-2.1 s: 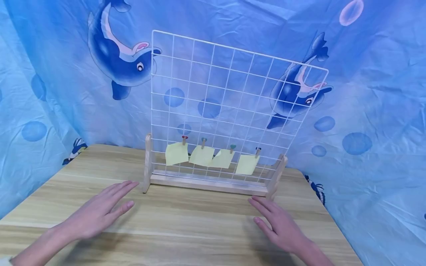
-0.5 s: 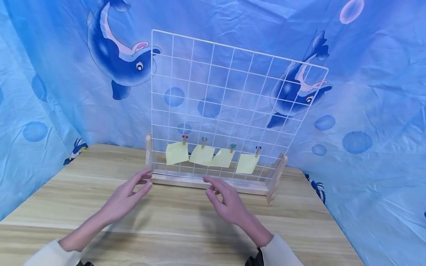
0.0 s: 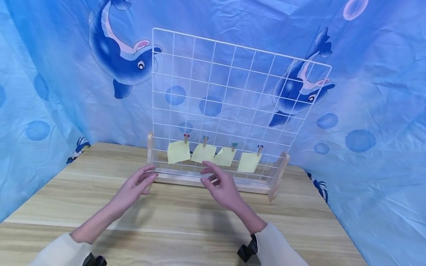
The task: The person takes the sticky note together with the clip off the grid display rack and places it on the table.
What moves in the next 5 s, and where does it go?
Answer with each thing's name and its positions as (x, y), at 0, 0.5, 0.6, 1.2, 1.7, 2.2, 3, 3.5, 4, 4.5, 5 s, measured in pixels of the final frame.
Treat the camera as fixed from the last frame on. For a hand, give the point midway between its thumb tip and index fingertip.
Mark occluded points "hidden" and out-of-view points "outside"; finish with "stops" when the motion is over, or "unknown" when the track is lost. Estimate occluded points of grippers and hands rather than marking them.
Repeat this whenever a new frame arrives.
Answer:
yellow sticky note: (178, 151) (178, 151) (178, 151) (178, 151) (178, 151) (178, 151) (179, 151) (179, 152) (175, 157) (173, 164) (170, 170)
wooden clip with red top: (186, 138) (186, 138) (186, 138) (186, 138) (186, 138) (186, 137) (187, 137) (188, 136) (191, 142) (193, 149) (197, 159)
left hand: (148, 171) (152, 168) (153, 166) (157, 161) (163, 159) (165, 157) (164, 158) (165, 159) (161, 164) (158, 170) (154, 175)
right hand: (197, 171) (190, 159) (188, 155) (183, 143) (180, 137) (180, 137) (180, 137) (181, 135) (183, 141) (186, 150) (191, 161)

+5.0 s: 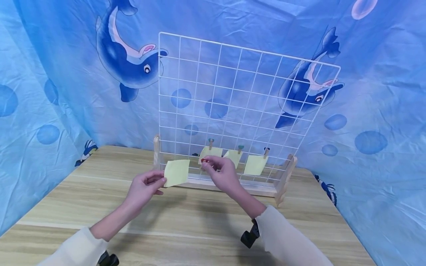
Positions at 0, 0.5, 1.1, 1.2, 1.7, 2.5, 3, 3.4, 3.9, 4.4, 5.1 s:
yellow sticky note: (176, 173) (170, 178) (163, 184) (162, 184) (156, 190) (150, 199) (148, 200) (146, 201) (144, 202) (140, 204) (137, 207)
wooden clip with red top: (204, 163) (220, 175) (249, 185) (253, 187) (270, 205) (286, 222) (288, 225) (287, 226) stops
left hand: (160, 178) (152, 183) (144, 186) (142, 186) (137, 191) (131, 199) (128, 201) (125, 203) (121, 202) (118, 203) (113, 212)
right hand: (197, 165) (215, 175) (243, 186) (248, 187) (266, 203) (283, 219) (285, 223) (284, 224) (284, 223) (284, 222) (281, 219)

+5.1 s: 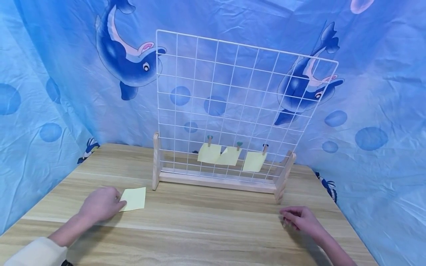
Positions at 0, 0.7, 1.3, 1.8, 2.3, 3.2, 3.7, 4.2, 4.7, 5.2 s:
left hand: (113, 207) (126, 196) (140, 193) (156, 186) (171, 182) (192, 163) (198, 157) (198, 156) (197, 158) (200, 160)
right hand: (280, 215) (267, 206) (248, 195) (238, 188) (230, 181) (216, 158) (209, 145) (205, 140) stops

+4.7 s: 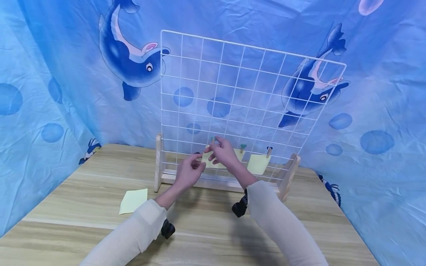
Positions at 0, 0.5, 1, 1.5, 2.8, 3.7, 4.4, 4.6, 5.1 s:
yellow sticky note: (208, 159) (212, 158) (212, 158) (211, 158) (206, 162) (196, 178) (181, 185) (179, 190) (174, 199)
wooden clip with teal top: (214, 142) (213, 142) (214, 142) (214, 143) (214, 148) (219, 169) (247, 189) (254, 197) (271, 214)
left hand: (200, 160) (203, 162) (203, 162) (202, 163) (193, 168) (181, 179) (169, 183) (167, 187) (163, 194)
right hand: (210, 139) (210, 139) (210, 139) (210, 140) (209, 147) (213, 169) (243, 191) (250, 198) (267, 214)

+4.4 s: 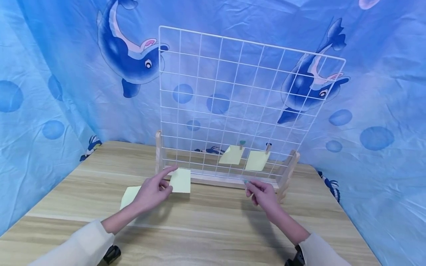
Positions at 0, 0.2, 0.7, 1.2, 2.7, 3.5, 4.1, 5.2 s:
yellow sticky note: (180, 181) (178, 186) (175, 195) (176, 202) (184, 201) stops
wooden clip with teal top: (246, 185) (253, 193) (270, 209) (275, 218) (277, 222) stops
left hand: (169, 179) (167, 183) (163, 190) (161, 196) (166, 195) (195, 183) (209, 168) (220, 159)
right hand: (242, 186) (249, 194) (266, 210) (272, 219) (280, 205) (264, 184) (247, 157) (238, 141)

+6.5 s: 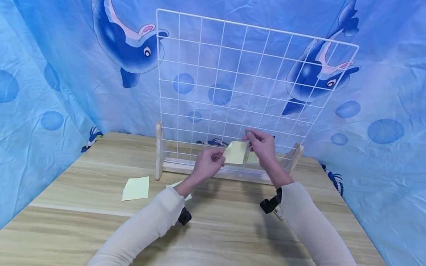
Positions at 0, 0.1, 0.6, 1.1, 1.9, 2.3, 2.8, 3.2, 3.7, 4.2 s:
yellow sticky note: (235, 153) (234, 154) (226, 161) (221, 167) (214, 182) (212, 187) (211, 191) stops
wooden clip with green top: (248, 136) (249, 135) (249, 141) (251, 155) (251, 186) (257, 193) (262, 205) (265, 211) (268, 216) (269, 215)
left hand: (221, 156) (221, 157) (212, 162) (208, 168) (202, 181) (202, 183) (201, 183) (200, 184) (201, 181) (202, 180)
right hand: (243, 131) (244, 131) (244, 138) (245, 152) (246, 185) (253, 193) (258, 205) (262, 211) (265, 216) (265, 215)

